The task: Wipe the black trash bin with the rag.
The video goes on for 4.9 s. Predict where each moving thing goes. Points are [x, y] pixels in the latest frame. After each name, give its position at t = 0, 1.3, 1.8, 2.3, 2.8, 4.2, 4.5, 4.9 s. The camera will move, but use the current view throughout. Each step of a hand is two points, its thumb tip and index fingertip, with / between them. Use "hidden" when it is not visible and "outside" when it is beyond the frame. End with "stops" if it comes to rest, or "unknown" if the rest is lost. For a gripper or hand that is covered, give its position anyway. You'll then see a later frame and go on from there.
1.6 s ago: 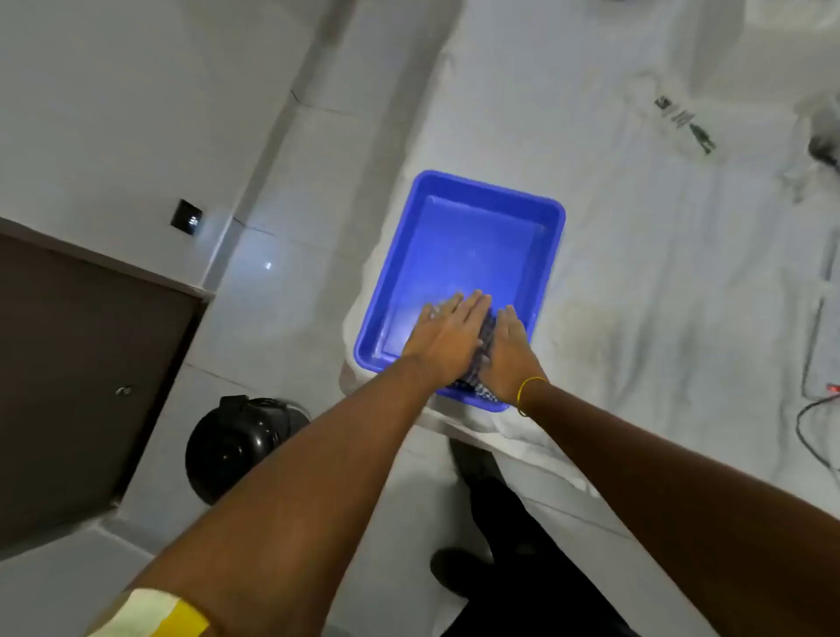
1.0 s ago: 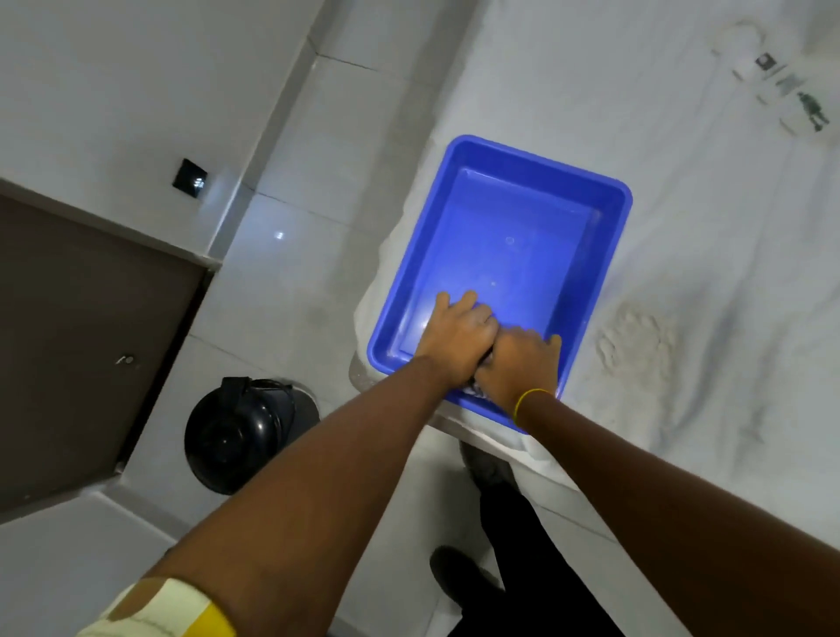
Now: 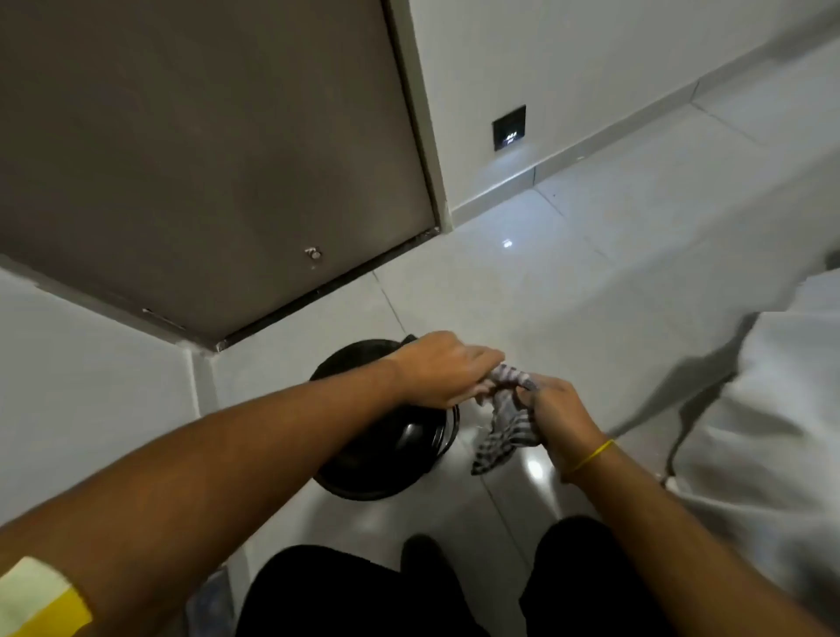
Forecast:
checkered rag: [505, 418] [380, 407] [410, 395] [403, 406] [377, 419] [380, 426] [361, 392] [366, 396]
black pedal trash bin: [385, 433] [352, 447] [356, 461] [327, 473] [312, 461] [303, 431] [308, 439] [319, 443]
left hand: [487, 387]/[494, 360] [364, 437]/[358, 425] [389, 447]/[379, 432] [306, 433]/[302, 433] [290, 386]/[284, 396] [280, 345]/[277, 361] [301, 359]/[298, 347] [354, 410]/[341, 392]
right hand: [525, 403]/[507, 402] [364, 444]/[354, 429] [397, 416]/[389, 427] [390, 428]/[387, 425] [377, 461]/[370, 441] [369, 453]/[365, 457] [355, 423]/[351, 428] [358, 427]/[353, 419]

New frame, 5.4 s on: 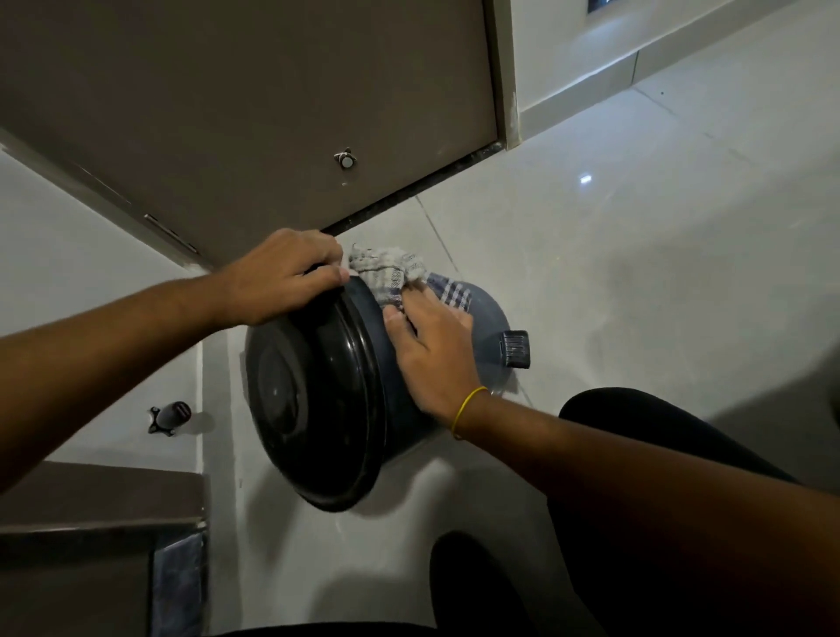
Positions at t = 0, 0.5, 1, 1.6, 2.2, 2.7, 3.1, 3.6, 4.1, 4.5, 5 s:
checkered rag: [398, 276] [421, 278] [418, 304] [439, 316] [421, 337] [354, 292] [450, 301] [376, 311] [400, 289] [393, 303] [374, 312]
black pedal trash bin: [361, 374] [357, 378] [354, 375] [353, 344] [344, 333] [324, 346] [315, 347] [323, 348] [328, 342] [361, 377] [319, 380]
left hand: [350, 268]/[326, 288] [358, 270]/[349, 277] [354, 264]/[348, 270] [341, 214]/[353, 232] [279, 198]/[303, 220] [236, 236]/[259, 244] [218, 248]/[234, 256] [229, 239]/[247, 257] [374, 318]/[362, 287] [348, 293]/[320, 304] [320, 267]/[298, 284]
right hand: [393, 305]/[390, 324] [420, 307]/[418, 323] [416, 355]/[406, 326] [422, 374]/[412, 379] [410, 395]/[395, 365] [356, 353]/[339, 325] [433, 320]/[426, 316] [367, 376]/[349, 343] [392, 330]/[382, 312] [380, 350]/[371, 349] [371, 357]/[357, 357]

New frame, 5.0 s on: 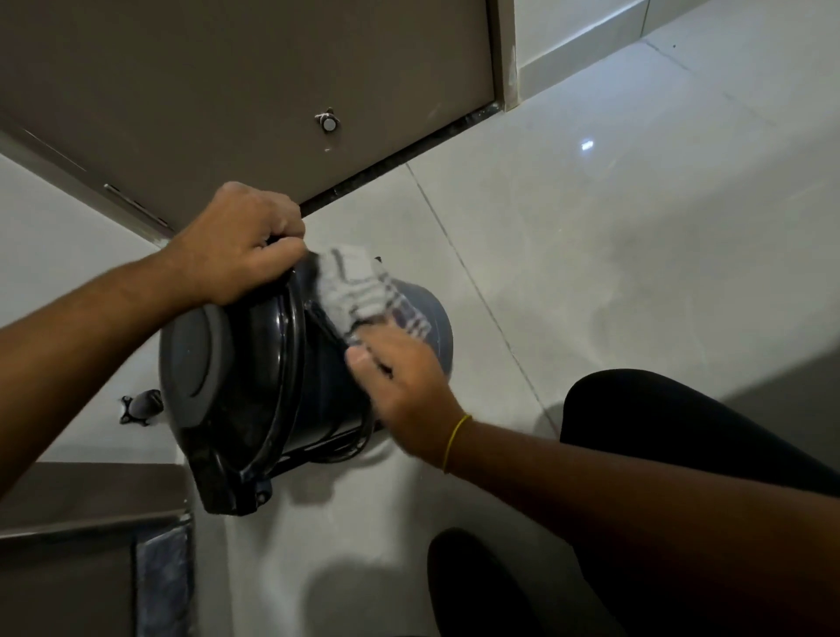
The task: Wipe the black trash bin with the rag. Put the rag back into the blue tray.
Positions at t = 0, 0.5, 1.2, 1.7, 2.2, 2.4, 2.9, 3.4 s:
checkered rag: [361, 292] [406, 347] [364, 405] [374, 407] [479, 307] [491, 217] outside hidden
black pedal trash bin: [299, 370] [270, 382] [278, 372] [277, 364] [304, 333] [321, 294] hidden hidden
left hand: [296, 239]/[272, 259] [230, 260]/[221, 285] [255, 230]/[234, 261] [292, 213]/[267, 238] [389, 208]/[355, 217] [478, 181]/[438, 195] outside unknown
right hand: [359, 343]/[344, 342] [390, 393]/[393, 412] [389, 469]/[371, 470] [418, 446]/[405, 452] [463, 260]/[447, 268] [471, 171]/[460, 185] outside unknown

